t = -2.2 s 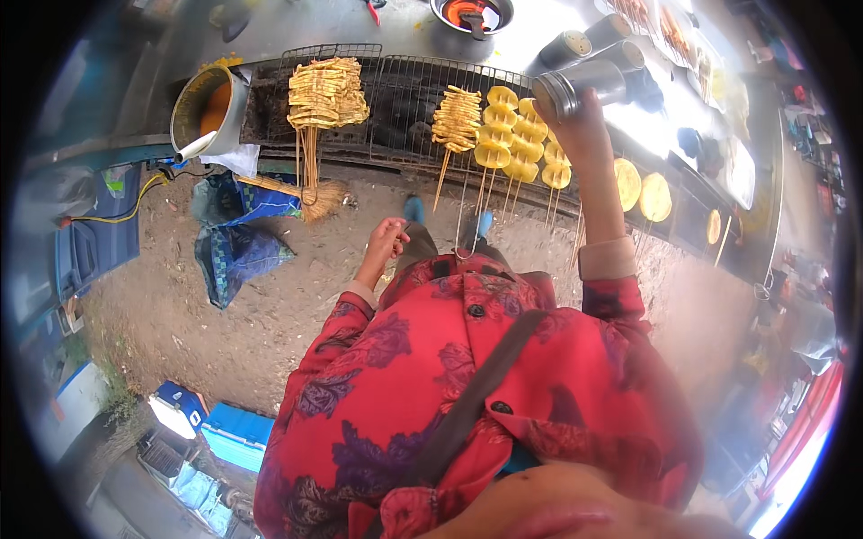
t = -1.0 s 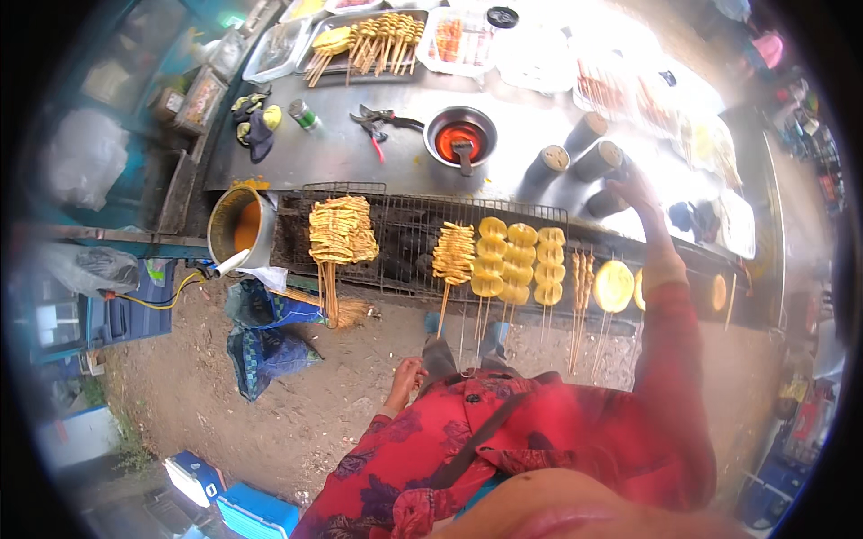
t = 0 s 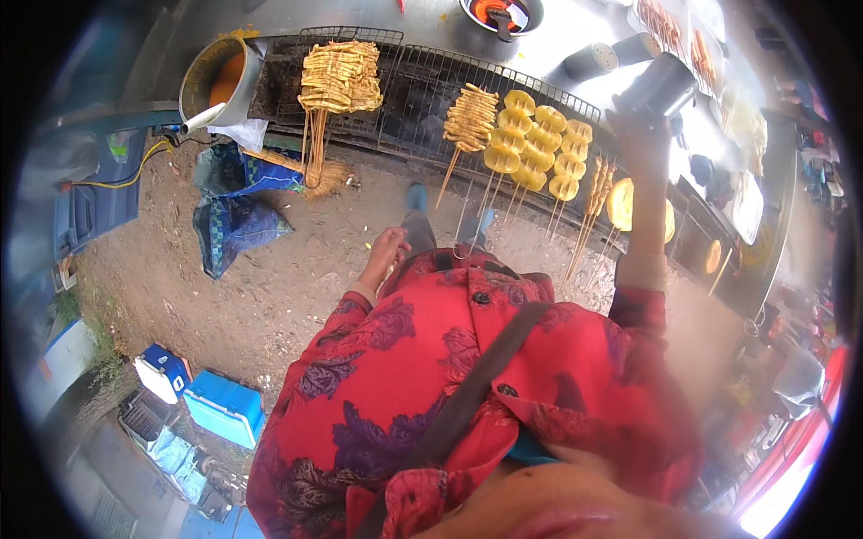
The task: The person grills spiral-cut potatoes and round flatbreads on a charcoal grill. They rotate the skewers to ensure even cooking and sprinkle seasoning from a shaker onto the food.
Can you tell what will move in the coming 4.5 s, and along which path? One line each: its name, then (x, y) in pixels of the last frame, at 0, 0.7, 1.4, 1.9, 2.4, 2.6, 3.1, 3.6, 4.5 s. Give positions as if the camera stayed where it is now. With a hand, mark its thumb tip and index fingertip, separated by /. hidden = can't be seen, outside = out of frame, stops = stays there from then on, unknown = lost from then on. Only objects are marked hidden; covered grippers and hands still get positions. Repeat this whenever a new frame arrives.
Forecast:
tall metal seasoning shaker: (658, 89) (550, 89) (585, 114) (546, 80) (590, 125) (570, 105) (540, 77) (539, 77) (603, 113)
small bunch of tofu strip skewers: (469, 117) (469, 117) (479, 110) (470, 115) (474, 111) (464, 113) (465, 112) (465, 114) (333, 77)
left hand: (400, 233)/(405, 232) (411, 201)/(418, 200) (444, 180)/(449, 189) (445, 180)/(454, 183) (434, 176)/(444, 188) (441, 175)/(450, 184) (440, 179)/(455, 185) (447, 183)/(456, 186) (359, 183)/(370, 187)
right hand: (645, 113)/(636, 97) (551, 93)/(545, 94) (583, 121)/(570, 119) (553, 82)/(542, 90) (594, 125)/(580, 121) (563, 107)/(559, 109) (540, 76)/(536, 79) (543, 79)/(538, 84) (581, 114)/(597, 109)

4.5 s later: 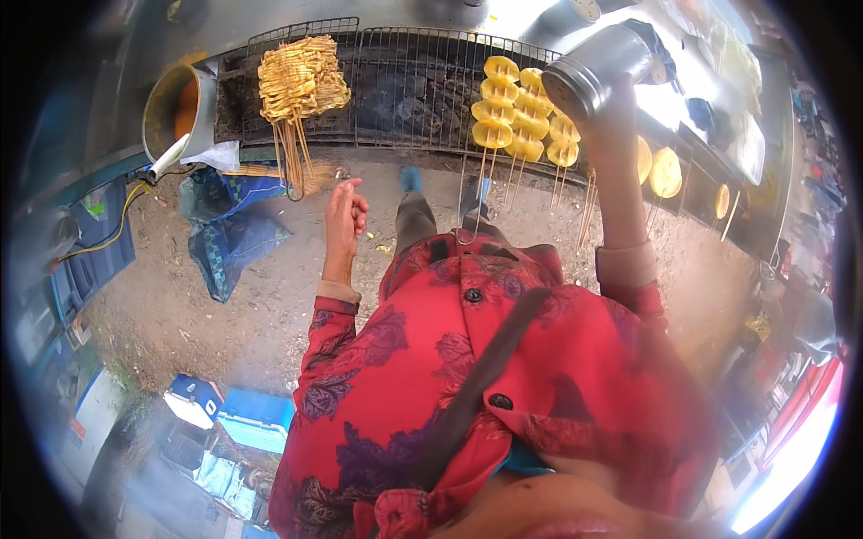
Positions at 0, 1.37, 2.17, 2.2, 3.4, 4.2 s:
tall metal seasoning shaker: (597, 71) (604, 48) stops
skewer of potato slices: (495, 104) (478, 107) (470, 104) (470, 105) (463, 104) (462, 104)
skewer of potato slices: (530, 117) (530, 117) (535, 111) (540, 111) (506, 113) (506, 113)
left hand: (347, 185)/(359, 186) (456, 179)/(463, 185) (465, 201)/(464, 199) (466, 202)/(467, 199) (446, 198)/(447, 200) (417, 188)/(431, 193)
right hand: (576, 77)/(590, 67) (536, 195)/(541, 191) (522, 182)/(527, 185) (525, 182)/(529, 185) (557, 189)/(558, 183) (577, 206)/(599, 192)

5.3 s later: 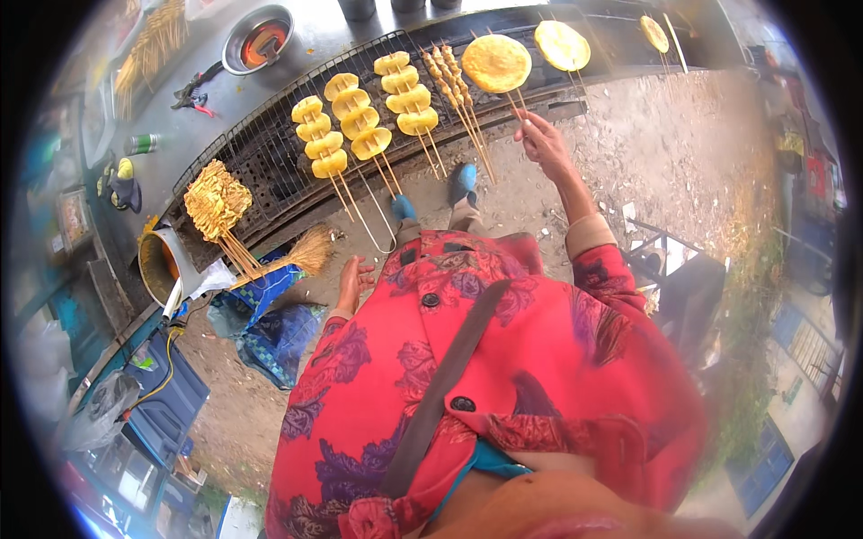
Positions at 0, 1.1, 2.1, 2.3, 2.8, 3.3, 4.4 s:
metal seasoning shaker: (357, 8) (357, 8) (357, 8) (362, 0) outside (515, 13) (519, 10)
left hand: (353, 257)/(364, 258) (401, 250)/(405, 250) (421, 285)/(423, 283) (410, 274)/(414, 272) (426, 278)/(428, 274) (459, 249)/(460, 245) (506, 149)/(513, 147)
right hand: (524, 123)/(516, 112) (592, 87)/(587, 86) outside outside outside (524, 15)/(511, 19) (534, 10)/(518, 13)

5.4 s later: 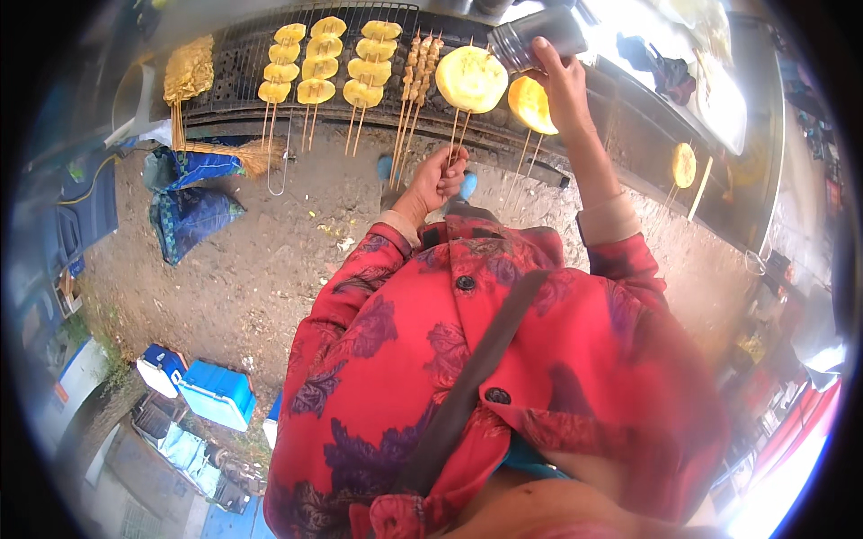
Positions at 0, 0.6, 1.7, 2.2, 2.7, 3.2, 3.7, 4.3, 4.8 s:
tall metal seasoning shaker: hidden hidden hidden hidden hidden outside (528, 23) (517, 45) (562, 35)
metal seasoning shaker: (537, 39) (552, 55) (527, 32) outside outside outside stops
left hand: (450, 146)/(463, 156) (431, 153)/(454, 156) (434, 162)/(454, 167) (422, 181)/(440, 186) (413, 190)/(431, 193) (434, 181)/(450, 190) (433, 182)/(450, 186) (460, 160)/(457, 150) (456, 146)/(472, 148)
right hand: (539, 40)/(534, 40) (553, 60)/(541, 60) (533, 35)/(537, 32) outside outside (543, 15)/outside (513, 16)/(519, 17) (510, 62)/(521, 50) (545, 48)/(545, 37)

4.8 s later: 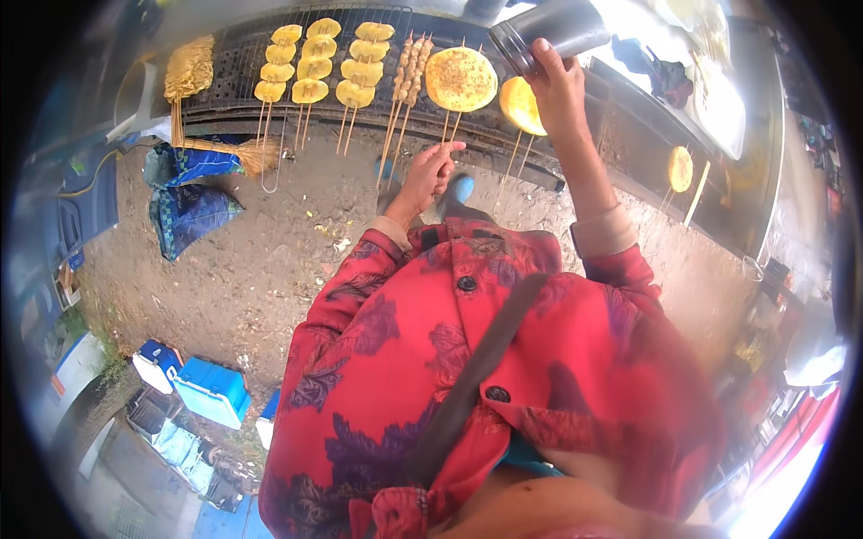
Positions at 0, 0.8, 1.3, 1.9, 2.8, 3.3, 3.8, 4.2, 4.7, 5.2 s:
tall metal seasoning shaker: (549, 32) (508, 44) outside outside outside outside stops
round flatbread on skewers: (461, 80) (461, 81) (461, 81) (461, 81) (461, 81) (461, 81) (463, 77) (467, 81) (626, 110) (682, 167)
left hand: (447, 146)/(463, 148) (360, 168)/(369, 161) (400, 156)/(388, 132) (403, 154)/(421, 140) (399, 152)/(382, 125) (430, 160)/(409, 128) (446, 145)/(455, 142) (449, 155)/(457, 150) (500, 168)/(508, 156) (505, 162)/(514, 169)
right hand: (531, 45)/(533, 36) (498, 59)/(511, 50) outside outside (504, 175)/(497, 171) (508, 195)/(502, 190) (512, 214)/(507, 206) (470, 202)/(469, 196) (559, 192)/(553, 190) (641, 209)/(637, 205)

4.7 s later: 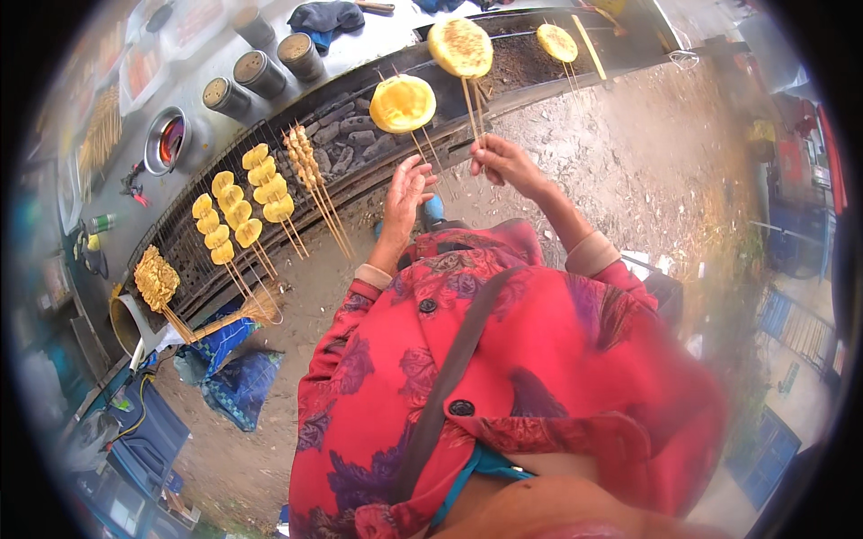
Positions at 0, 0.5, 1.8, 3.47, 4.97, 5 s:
bunch of thin meat skewers: (303, 156) (303, 156) (299, 161) hidden (198, 250) (198, 250)
round flatbread on skewers: (460, 47) (554, 41) (520, 46) stops
round flatbread on skewers: (402, 104) (402, 104) (343, 133) stops
white-handled basting brush: (138, 354) (138, 354) (138, 354) (122, 343) (103, 328) (110, 317)
left hand: (418, 174)/(420, 160) (426, 165)/(438, 164) (357, 222)/(319, 216) (262, 374)/(256, 370) (239, 328)/(232, 313) (246, 324)/(239, 307)
right hand: (478, 150)/(474, 154) (560, 102)/(555, 103) (441, 186)/(436, 179) (125, 327)/(122, 314) (138, 265)/(129, 254) (151, 242)/(140, 228)

